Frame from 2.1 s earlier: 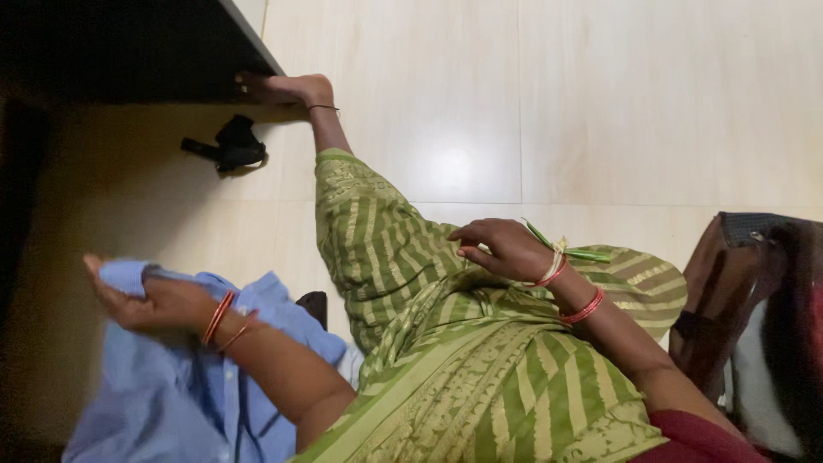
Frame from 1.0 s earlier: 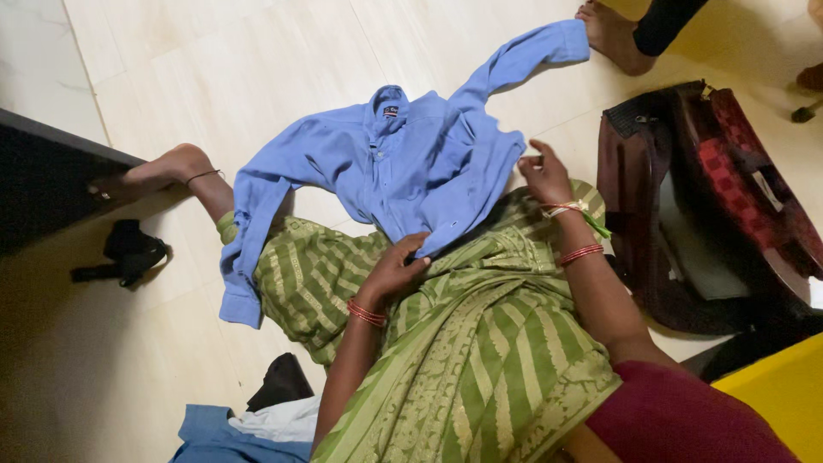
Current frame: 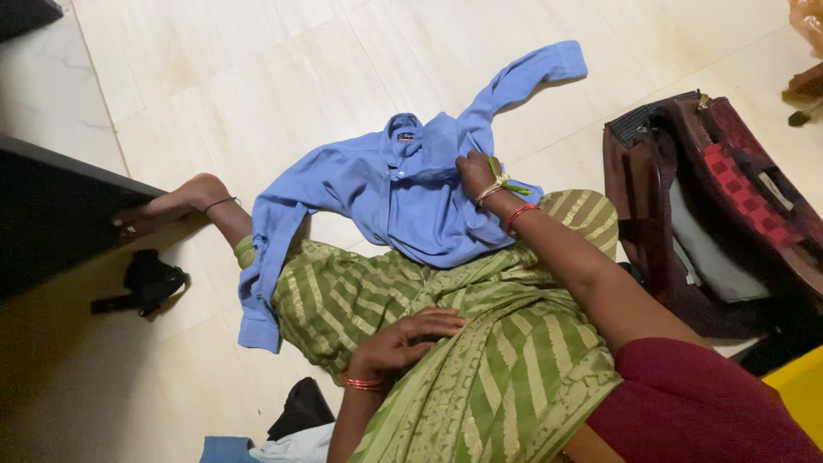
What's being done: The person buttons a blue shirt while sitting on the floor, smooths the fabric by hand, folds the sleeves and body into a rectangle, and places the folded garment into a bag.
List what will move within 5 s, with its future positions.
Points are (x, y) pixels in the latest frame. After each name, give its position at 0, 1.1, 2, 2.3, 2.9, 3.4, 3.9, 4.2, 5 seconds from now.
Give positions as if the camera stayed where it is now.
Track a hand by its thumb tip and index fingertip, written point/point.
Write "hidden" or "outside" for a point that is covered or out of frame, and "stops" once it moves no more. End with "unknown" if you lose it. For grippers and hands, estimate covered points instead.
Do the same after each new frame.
light blue long-sleeved shirt: (418, 190) (432, 174) (405, 181) (406, 192) (393, 198) (409, 199) (418, 191) (410, 196) (411, 196)
left hand: (435, 351)/(456, 335) (397, 340)/(403, 341) (382, 218)/(381, 210) (395, 226)/(373, 222) (347, 251)/(345, 251) (391, 225)/(377, 230) (407, 226)/(410, 223) (406, 229)/(406, 224) (414, 227)/(412, 220)
right hand: (464, 172)/(462, 170) (464, 210)/(466, 201) (442, 204)/(440, 202) (440, 219)/(447, 213) (455, 183)/(444, 175) (453, 198)/(441, 193) (438, 209)/(442, 205) (426, 206)/(427, 207) (422, 223)/(426, 225)

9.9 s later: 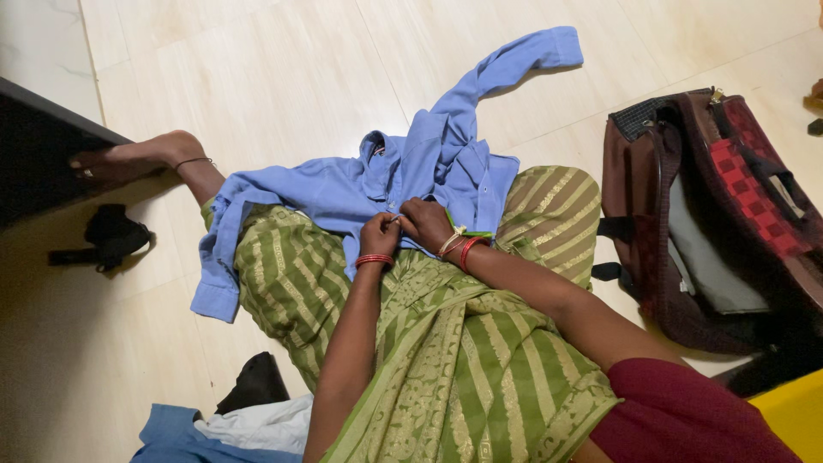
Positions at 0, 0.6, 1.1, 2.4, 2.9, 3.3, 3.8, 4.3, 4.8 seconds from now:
light blue long-sleeved shirt: (395, 186) (379, 181) (378, 178) (382, 182) (385, 180) (387, 177) (415, 158) (412, 175) (408, 176)
left hand: (396, 221)/(395, 217) (350, 211)/(346, 207) (348, 212)/(337, 198) (376, 241)/(366, 235) (377, 243)/(370, 238) (362, 223)/(369, 222) (391, 211)/(393, 195) (396, 232)/(389, 222) (391, 232)/(389, 225)
right hand: (399, 218)/(404, 213) (416, 193)/(414, 186) (488, 166)/(480, 142) (398, 222)/(394, 211) (405, 224)/(408, 222) (419, 192)/(419, 194) (408, 206)/(413, 203) (421, 218)/(418, 226) (422, 215)/(417, 219)

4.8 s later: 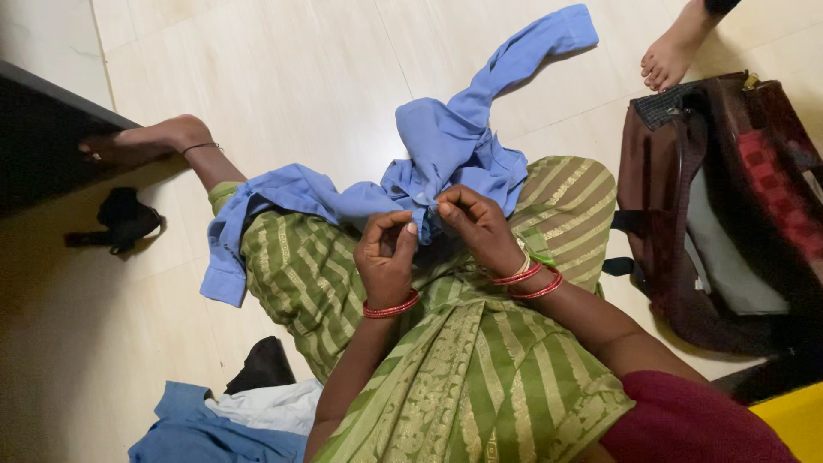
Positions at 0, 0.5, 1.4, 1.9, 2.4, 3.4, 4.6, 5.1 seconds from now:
light blue long-sleeved shirt: (431, 167) (428, 173) (429, 174) (430, 172) (430, 173) (429, 172) (392, 175) (386, 177)
left hand: (412, 225)/(410, 217) (418, 228)/(420, 206) (416, 226)/(405, 220) (419, 227)/(424, 210) (420, 225)/(422, 220) (426, 228)/(416, 213) (382, 182)/(364, 158) (409, 205)/(407, 197)
right hand: (444, 208)/(438, 212) (433, 218)/(426, 219) (426, 238)/(429, 221) (426, 238)/(431, 219) (427, 236)/(435, 217) (430, 223)/(439, 216) (473, 211)/(481, 203) (446, 172)/(452, 151)

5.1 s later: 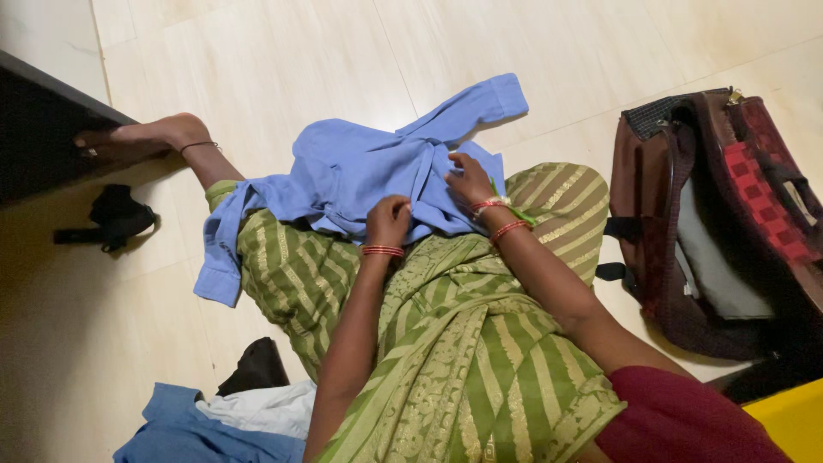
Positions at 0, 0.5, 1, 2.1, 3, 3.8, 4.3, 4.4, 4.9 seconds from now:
light blue long-sleeved shirt: (383, 177) (385, 179) (386, 177) (383, 177) (366, 81) (389, 144) stops
left hand: (406, 206)/(404, 198) (404, 220)/(398, 215) (400, 225)/(414, 204) (385, 208)/(377, 207) (296, 125)/(277, 98) (411, 230)/(408, 222) stops
right hand: (443, 173)/(449, 152) (456, 201)/(467, 201) (452, 173)/(451, 179) (454, 172)/(457, 175) (464, 26)/(466, 20) (412, 223)/(416, 223) (416, 225)/(416, 225) stops

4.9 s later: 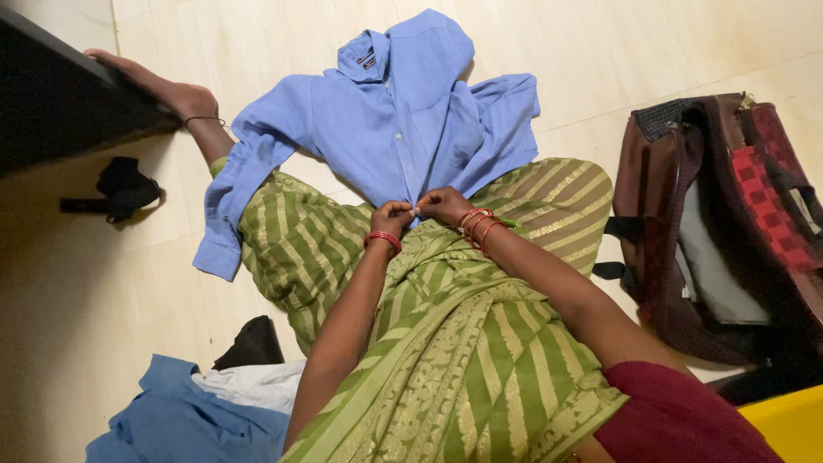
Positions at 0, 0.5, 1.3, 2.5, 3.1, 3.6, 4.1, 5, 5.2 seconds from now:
light blue long-sleeved shirt: (396, 126) (398, 127) (394, 123) (393, 116) (392, 106) (386, 106) (389, 117) stops
left hand: (415, 211)/(410, 208) (412, 211)/(405, 202) (408, 212)/(399, 204) (407, 205)/(396, 204) (380, 163)/(378, 147) (382, 183)/(374, 171) (407, 207)/(386, 198) (384, 201)/(387, 198) (394, 199)/(396, 190)
right hand: (418, 209)/(419, 211) (417, 214)/(423, 210) (412, 213)/(416, 211) (413, 208)/(414, 202) (432, 191)/(425, 175) (416, 188)/(421, 171) (417, 210)/(420, 186) (423, 190)/(415, 181) (413, 192)/(414, 185)

